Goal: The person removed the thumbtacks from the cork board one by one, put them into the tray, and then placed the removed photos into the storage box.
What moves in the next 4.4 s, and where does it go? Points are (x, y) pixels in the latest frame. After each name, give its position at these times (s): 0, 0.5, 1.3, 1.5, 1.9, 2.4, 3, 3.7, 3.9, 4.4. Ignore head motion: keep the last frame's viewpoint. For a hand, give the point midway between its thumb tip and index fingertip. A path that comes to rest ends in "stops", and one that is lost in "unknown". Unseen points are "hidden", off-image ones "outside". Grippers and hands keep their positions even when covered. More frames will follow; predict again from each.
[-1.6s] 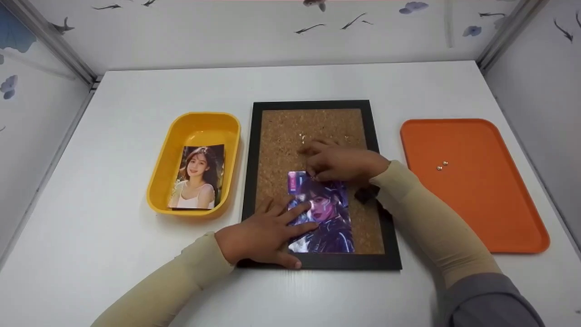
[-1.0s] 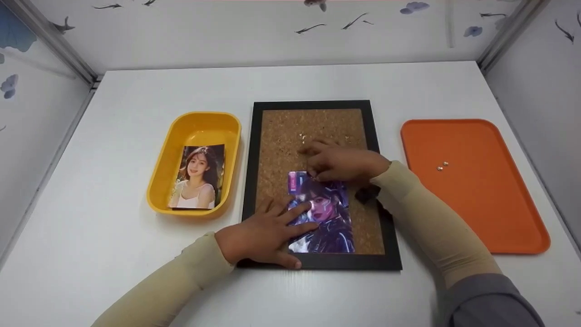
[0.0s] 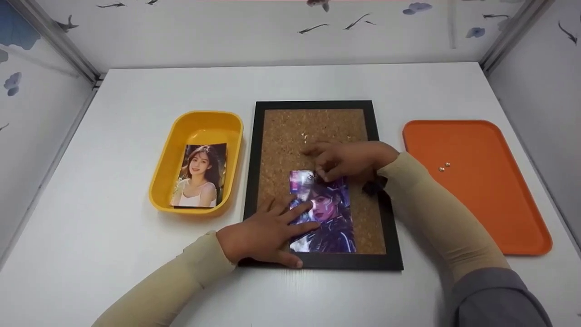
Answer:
small metal thumbtack: (324, 178) (341, 178) (395, 177) (416, 177) (446, 177) (465, 174) hidden hidden hidden hidden
right hand: (331, 181) (344, 180) (396, 179) (417, 179) (446, 180) (468, 177) (471, 173) (474, 171) (473, 172) (469, 175)

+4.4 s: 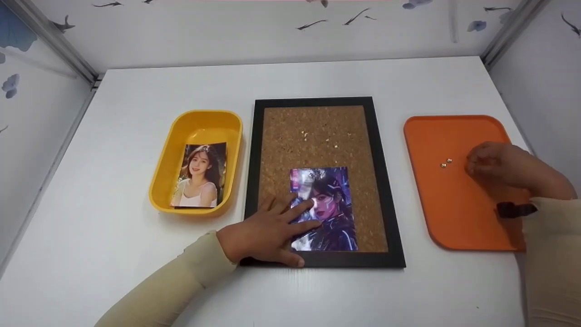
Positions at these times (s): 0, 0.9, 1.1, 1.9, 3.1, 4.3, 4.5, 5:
right hand: (471, 171) (474, 169) (475, 168) (473, 170) (434, 169) (371, 172) (364, 172) (353, 173)

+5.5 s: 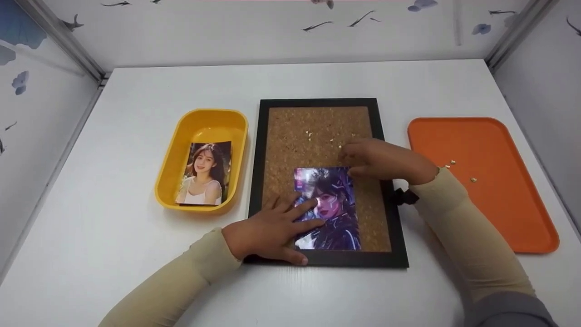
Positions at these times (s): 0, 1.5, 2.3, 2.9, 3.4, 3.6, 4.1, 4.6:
right hand: (347, 169) (344, 175) (344, 174) (348, 173) (350, 173) (347, 177) (345, 184) (344, 186)

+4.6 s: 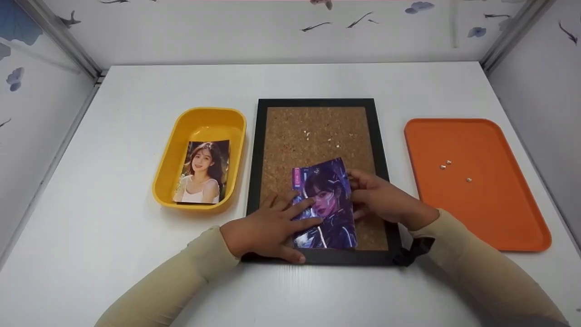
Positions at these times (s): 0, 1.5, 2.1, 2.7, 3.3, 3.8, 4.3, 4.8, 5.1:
purple cyberpunk portrait photo: (321, 203) (323, 202) (325, 201) (327, 199) (330, 194) (331, 189) (334, 180) (341, 168) (339, 162)
right hand: (341, 185) (346, 182) (345, 182) (348, 182) (351, 176) (354, 170) (359, 159) (367, 150) (366, 144)

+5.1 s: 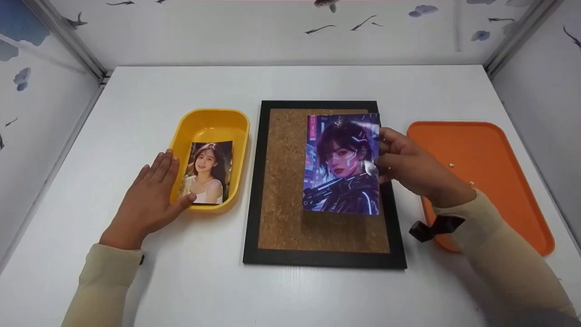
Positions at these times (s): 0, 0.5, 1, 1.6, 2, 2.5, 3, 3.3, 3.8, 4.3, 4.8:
purple cyberpunk portrait photo: (341, 163) (331, 153) (311, 145) (288, 139) (272, 143) (251, 147) (229, 148) (217, 149) (206, 153) (200, 158) (204, 161)
right hand: (369, 146) (359, 135) (338, 127) (313, 121) (294, 126) (273, 130) (250, 132) (239, 134) (226, 137) (213, 143) (216, 146)

